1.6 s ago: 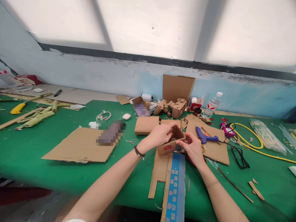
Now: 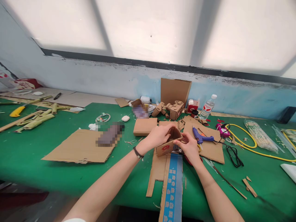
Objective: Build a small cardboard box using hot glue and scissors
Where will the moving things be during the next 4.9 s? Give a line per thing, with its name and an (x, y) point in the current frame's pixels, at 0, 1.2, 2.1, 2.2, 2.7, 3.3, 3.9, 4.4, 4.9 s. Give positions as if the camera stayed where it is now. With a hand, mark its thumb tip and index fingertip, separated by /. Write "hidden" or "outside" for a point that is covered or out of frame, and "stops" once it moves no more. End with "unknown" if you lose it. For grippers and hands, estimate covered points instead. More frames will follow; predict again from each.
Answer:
folded cardboard box sleeve with red and blue print: (169, 141) (172, 134) (170, 135) (170, 136) (174, 139) (174, 143) (176, 143) (176, 140) (170, 143)
left hand: (169, 134)/(175, 128) (169, 137)/(162, 125) (168, 138)/(162, 129) (169, 139)/(162, 130) (171, 146)/(167, 135) (174, 151)/(171, 136) (175, 150)/(171, 137) (172, 142)/(169, 133) (169, 136)/(174, 135)
right hand: (173, 140)/(178, 137) (181, 137)/(183, 130) (176, 140)/(182, 130) (175, 140)/(182, 129) (173, 146)/(182, 130) (175, 138)/(174, 138) (180, 137)/(176, 138) (183, 135)/(179, 136) (180, 133)/(180, 136)

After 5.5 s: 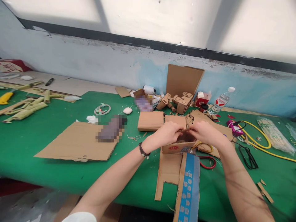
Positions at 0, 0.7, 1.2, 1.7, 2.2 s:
folded cardboard box sleeve with red and blue print: (179, 142) (177, 141) (177, 141) (178, 130) (185, 141)
left hand: (181, 133)/(183, 137) (181, 134)/(181, 139) (181, 135)/(180, 138) (179, 119)/(177, 121) (186, 137)/(185, 136)
right hand: (189, 131)/(190, 136) (191, 131)/(191, 136) (190, 131)/(192, 137) (195, 122)/(191, 119) (191, 131)/(188, 128)

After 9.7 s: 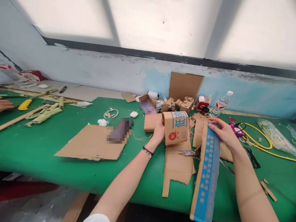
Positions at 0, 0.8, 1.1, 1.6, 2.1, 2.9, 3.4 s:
folded cardboard box sleeve with red and blue print: (176, 127) (186, 137) (199, 126) (187, 132) (189, 131) (191, 142) (184, 130)
long cardboard strip with blue print: (206, 171) (209, 158) stops
left hand: (173, 122)/(173, 119) (182, 131)/(185, 127) (189, 146)/(185, 114) (191, 147)/(181, 126) (190, 144)/(182, 127) (195, 152)/(193, 138) (185, 131)/(177, 126)
right hand: (208, 124)/(208, 120) (186, 139)/(188, 121) (213, 123)/(208, 115) (200, 128)/(191, 121) (199, 135)/(194, 118) (193, 138)/(191, 138) (192, 134)/(193, 120)

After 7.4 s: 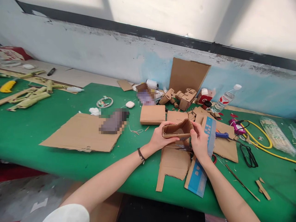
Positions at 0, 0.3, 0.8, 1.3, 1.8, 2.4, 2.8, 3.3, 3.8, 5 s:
left hand: (180, 140)/(174, 125) (181, 140)/(175, 126) (181, 141)/(174, 127) (181, 141)/(176, 128) (182, 141)/(176, 128) (181, 140)/(175, 128) (182, 140)/(175, 127) (182, 140)/(175, 128) (182, 140)/(175, 128) (173, 128)/(182, 123)
right hand: (191, 129)/(189, 122) (193, 129)/(190, 122) (194, 130)/(190, 123) (182, 135)/(183, 121) (184, 136)/(192, 113) (182, 131)/(190, 119) (183, 132)/(188, 126) (183, 133)/(192, 132) (183, 132)/(194, 136) (183, 134)/(192, 134)

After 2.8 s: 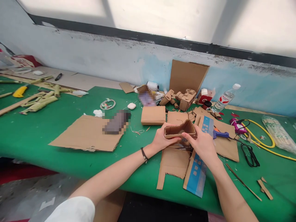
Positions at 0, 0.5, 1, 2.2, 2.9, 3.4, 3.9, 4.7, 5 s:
left hand: (181, 139)/(175, 127) (182, 140)/(175, 127) (182, 140)/(175, 127) (172, 127)/(181, 122) (188, 126)/(189, 122) (187, 123)/(185, 124) (185, 123)/(185, 124) stops
right hand: (182, 132)/(188, 125) (183, 132)/(191, 131) (182, 131)/(194, 135) stops

